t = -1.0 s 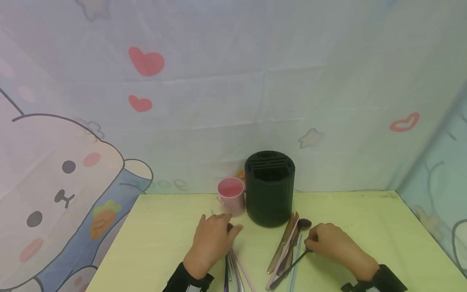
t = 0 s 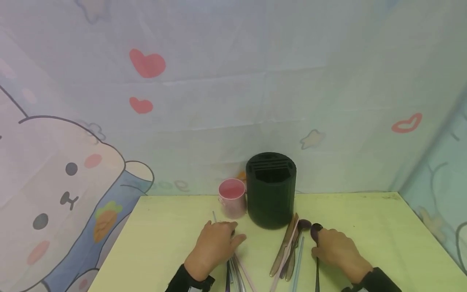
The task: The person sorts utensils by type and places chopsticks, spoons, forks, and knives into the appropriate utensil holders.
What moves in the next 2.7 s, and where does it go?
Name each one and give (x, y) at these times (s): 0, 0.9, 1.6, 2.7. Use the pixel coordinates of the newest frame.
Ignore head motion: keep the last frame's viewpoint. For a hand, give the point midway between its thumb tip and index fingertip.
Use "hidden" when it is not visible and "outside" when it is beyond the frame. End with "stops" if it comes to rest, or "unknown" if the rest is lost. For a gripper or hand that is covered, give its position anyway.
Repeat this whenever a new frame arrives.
purple metal spoon: (317, 261) (319, 229) (312, 173) (289, 165)
left hand: (247, 226) (256, 218) (260, 186) (259, 187)
right hand: (317, 241) (318, 214) (314, 171) (289, 171)

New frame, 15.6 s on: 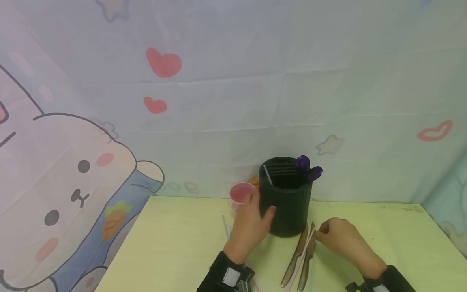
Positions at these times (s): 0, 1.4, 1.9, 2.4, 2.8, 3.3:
pale green wrapped straw: (313, 270) (326, 252) (328, 225) (330, 207) (332, 187) (338, 172)
right hand: (316, 230) (326, 240) (326, 215) unknown

